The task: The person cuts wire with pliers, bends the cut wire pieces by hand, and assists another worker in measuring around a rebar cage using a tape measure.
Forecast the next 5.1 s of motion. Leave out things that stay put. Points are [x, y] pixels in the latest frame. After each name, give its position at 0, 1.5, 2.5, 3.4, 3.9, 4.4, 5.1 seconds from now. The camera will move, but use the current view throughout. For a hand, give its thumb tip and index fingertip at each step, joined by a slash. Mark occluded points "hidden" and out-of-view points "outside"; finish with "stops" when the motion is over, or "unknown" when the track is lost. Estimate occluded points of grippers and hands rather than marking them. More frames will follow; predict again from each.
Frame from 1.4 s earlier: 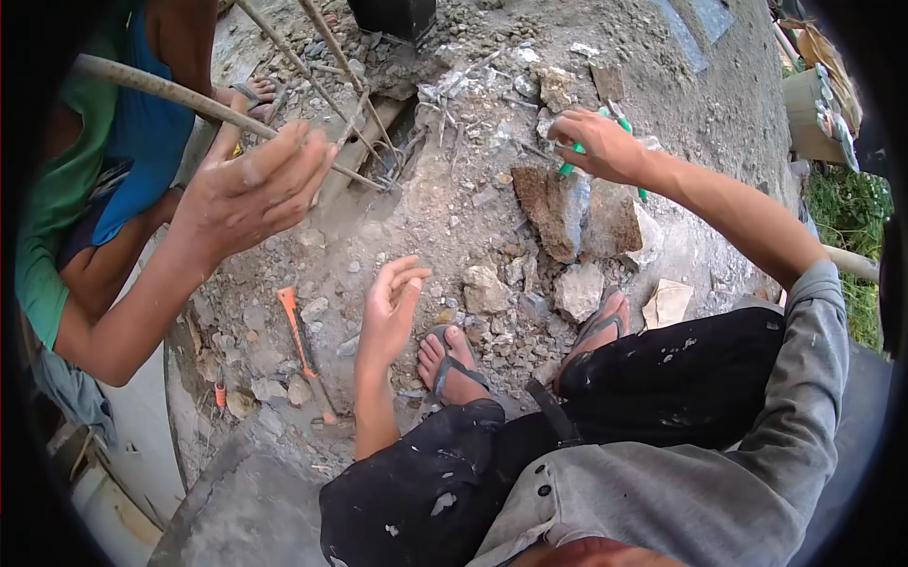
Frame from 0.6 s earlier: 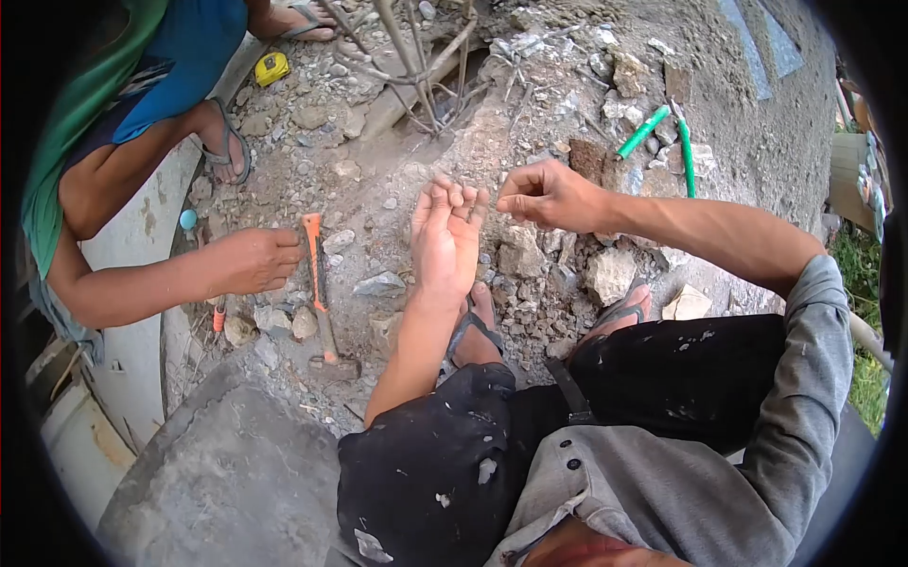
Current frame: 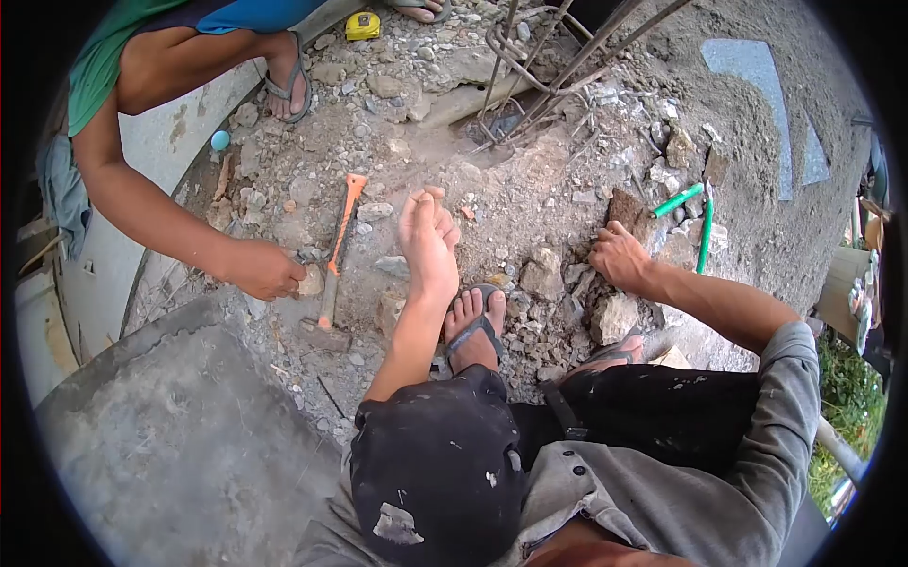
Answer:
bunch of thin cut tie wires: hidden [519, 209] [540, 215] [511, 223] [562, 254] [563, 253] [564, 227]
left hand: [426, 193]/[437, 194] [491, 181]/[505, 193] [517, 193]/[532, 205] [460, 167]/[471, 175] [530, 180]/[540, 192] [527, 175]/[548, 189] [544, 191]/[564, 193]
right hand: [600, 264]/[607, 265] [518, 223]/[521, 251] [543, 236]/[551, 250] [600, 265]/[594, 255] [594, 291]/[572, 278] [591, 295]/[578, 284] [571, 257]/[580, 265]

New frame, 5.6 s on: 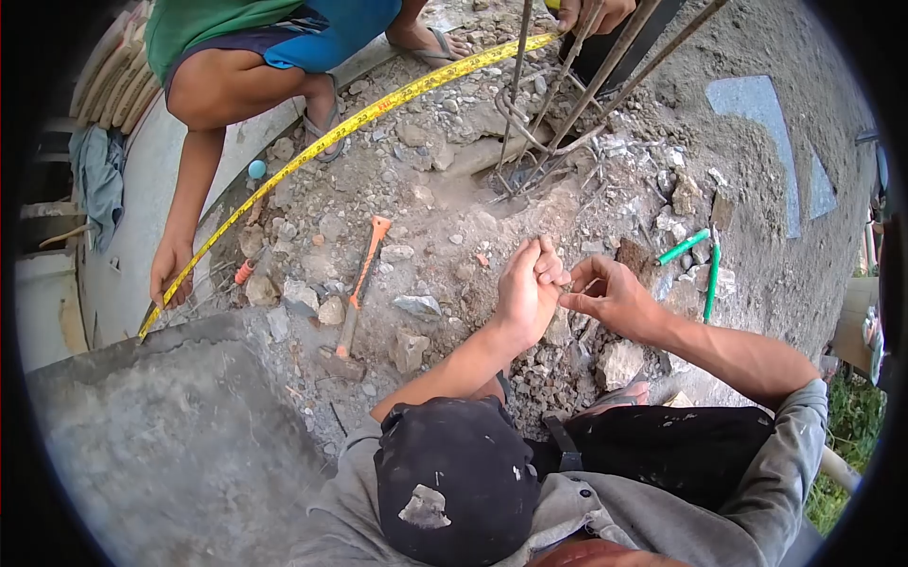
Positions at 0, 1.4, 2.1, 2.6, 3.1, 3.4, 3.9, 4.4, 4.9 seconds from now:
bunch of thin cut tie wires: [559, 285] [566, 291] [557, 293] [568, 288] [565, 296] [568, 298] [579, 295] [592, 307] [580, 312]
left hand: [535, 239]/[543, 247] [546, 249]/[542, 272] [526, 248]/[523, 271] [534, 241]/[536, 261] [529, 240]/[527, 266] [532, 242]/[530, 268] [539, 270]/[552, 285] [587, 288]/[588, 300] [581, 295]/[584, 306]
right hand: [564, 296]/[578, 285] [573, 306]/[579, 304] [568, 308]/[588, 306] [579, 300]/[594, 303] [579, 306]/[590, 305] [578, 311]/[595, 309] [600, 309]/[603, 312] [607, 318]/[598, 307] [592, 318]/[584, 323]

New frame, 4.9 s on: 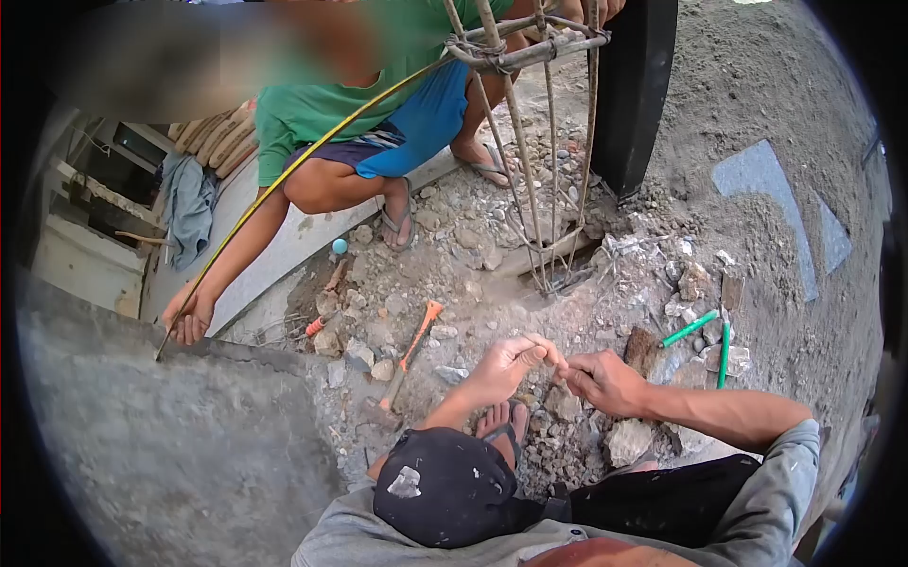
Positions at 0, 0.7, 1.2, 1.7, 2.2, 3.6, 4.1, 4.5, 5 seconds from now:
left hand: [546, 348]/[557, 362] [542, 349]/[553, 362] [547, 352]/[554, 364] [543, 349]/[563, 365] [554, 349]/[564, 353] [568, 359]/[572, 355] [564, 354]/[573, 356] [564, 353]/[570, 358] [547, 341]/[558, 350]
right hand: [567, 374]/[565, 381] [562, 378]/[554, 384] [565, 381]/[559, 384] [565, 374]/[554, 371] [569, 373]/[572, 382] [574, 367]/[566, 355] [574, 365]/[565, 356] [570, 371]/[576, 380] [562, 368]/[571, 388]

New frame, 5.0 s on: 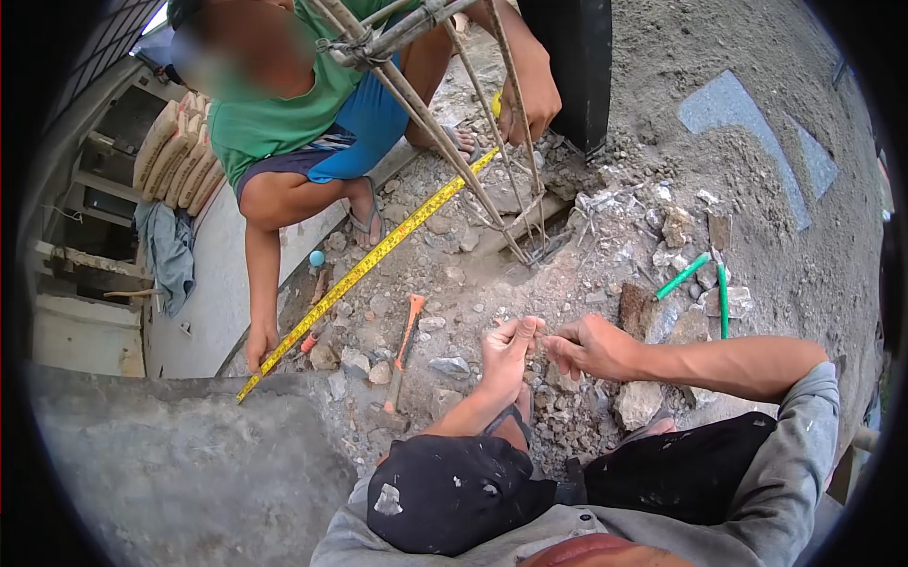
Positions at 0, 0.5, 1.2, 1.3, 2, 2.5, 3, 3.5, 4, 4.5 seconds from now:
bunch of thin cut tie wires: [538, 335] [509, 325] [516, 337] [514, 337] [526, 333] [518, 329] [516, 342] [266, 374] [321, 384] [313, 388]
left hand: [528, 318]/[543, 325] [494, 310]/[512, 316] [506, 320]/[517, 319] [502, 315]/[515, 315] [505, 310]/[520, 305] [500, 306]/[512, 308] [493, 316]/[504, 314] [239, 357]/[258, 337] [246, 360]/[275, 335] [256, 380]/[279, 343]
right hand: [548, 344]/[562, 362] [521, 330]/[524, 360] [529, 350]/[519, 377] [527, 346]/[517, 372] [536, 343]/[535, 367] [529, 346]/[533, 359] [535, 359]/[539, 363] [615, 372]/[614, 358] stops

